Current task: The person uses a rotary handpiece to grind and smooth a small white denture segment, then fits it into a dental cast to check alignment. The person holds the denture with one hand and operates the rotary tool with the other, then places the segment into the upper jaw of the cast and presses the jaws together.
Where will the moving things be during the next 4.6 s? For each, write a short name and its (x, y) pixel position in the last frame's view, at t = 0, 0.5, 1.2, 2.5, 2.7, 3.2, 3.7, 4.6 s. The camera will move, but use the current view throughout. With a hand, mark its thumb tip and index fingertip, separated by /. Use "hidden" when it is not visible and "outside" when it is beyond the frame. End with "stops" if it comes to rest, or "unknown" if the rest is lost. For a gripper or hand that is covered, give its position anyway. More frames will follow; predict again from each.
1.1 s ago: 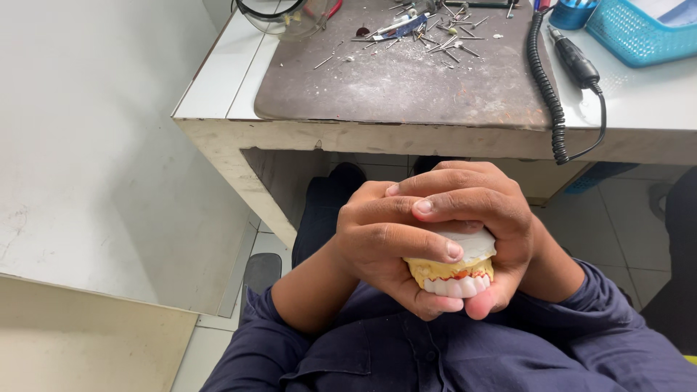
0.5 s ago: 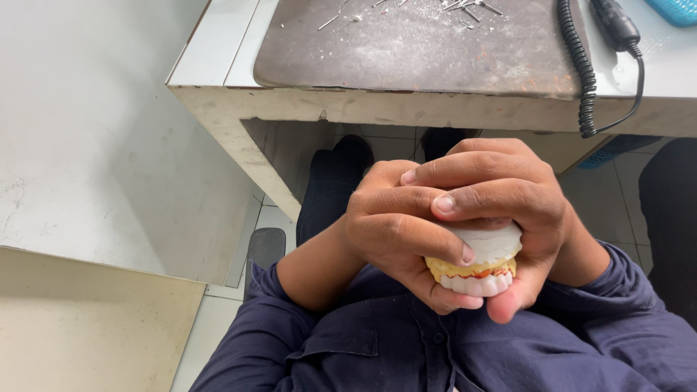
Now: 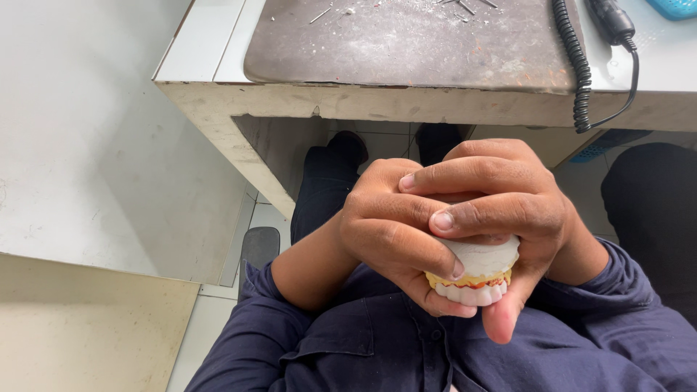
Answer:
hinged dental cast with white denture: (473, 265) (460, 243) (444, 267) (452, 266) (453, 266) (454, 262) (459, 222) (448, 207)
left hand: (478, 309)/(452, 259) (466, 296)/(439, 230) (429, 308)/(423, 251) (453, 309)/(437, 251) (455, 308)/(438, 247) (458, 309)/(441, 244) (464, 249)/(448, 163) (447, 162)/(424, 131)
right hand: (507, 355)/(441, 216) (497, 336)/(430, 181) (440, 347)/(407, 209) (463, 353)/(423, 204) (467, 351)/(425, 202) (470, 348)/(428, 197) (491, 282)/(438, 125) (497, 177)/(438, 99)

